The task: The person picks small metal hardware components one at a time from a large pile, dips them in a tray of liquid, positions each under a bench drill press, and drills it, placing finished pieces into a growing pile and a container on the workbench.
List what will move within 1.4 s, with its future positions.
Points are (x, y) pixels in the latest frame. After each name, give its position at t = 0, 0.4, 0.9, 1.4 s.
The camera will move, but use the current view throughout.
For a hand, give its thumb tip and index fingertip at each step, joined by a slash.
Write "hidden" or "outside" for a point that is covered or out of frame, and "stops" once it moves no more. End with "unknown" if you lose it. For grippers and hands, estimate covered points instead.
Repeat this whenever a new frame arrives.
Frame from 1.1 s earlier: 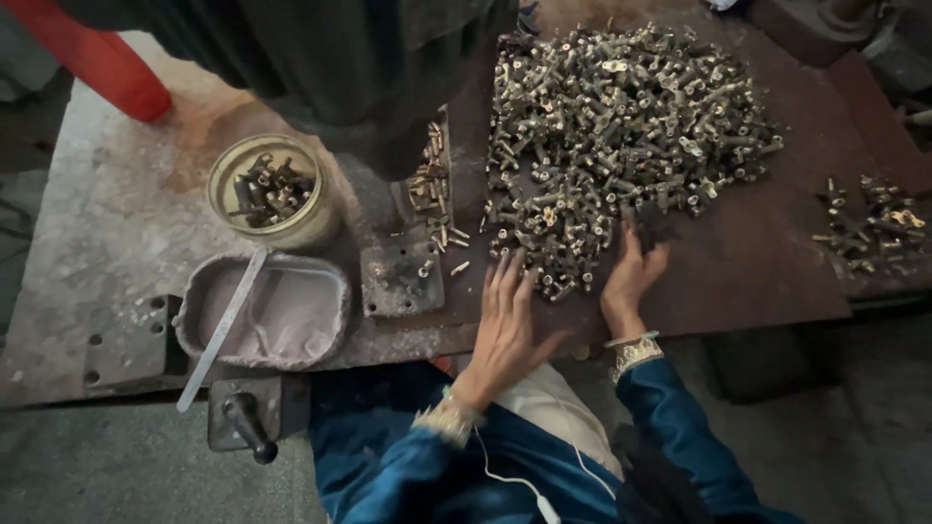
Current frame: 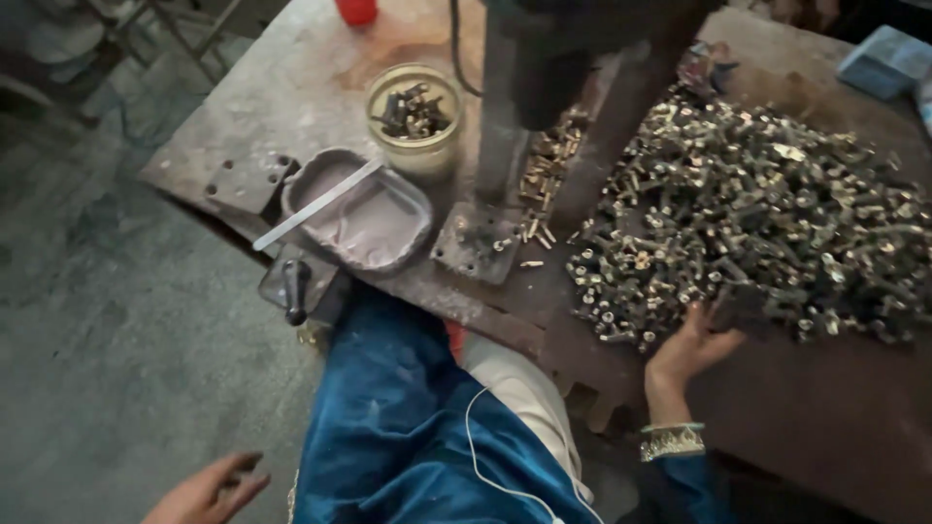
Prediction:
dark cloth rag: (735, 309) (728, 354) (701, 312) (500, 252)
left hand: (263, 481)/(255, 463) (276, 327)/(248, 309) (312, 299)/(274, 276) (331, 273)/(298, 263)
right hand: (697, 305)/(738, 303) (691, 345)/(730, 352) (667, 309)/(697, 320) (501, 271)/(508, 250)

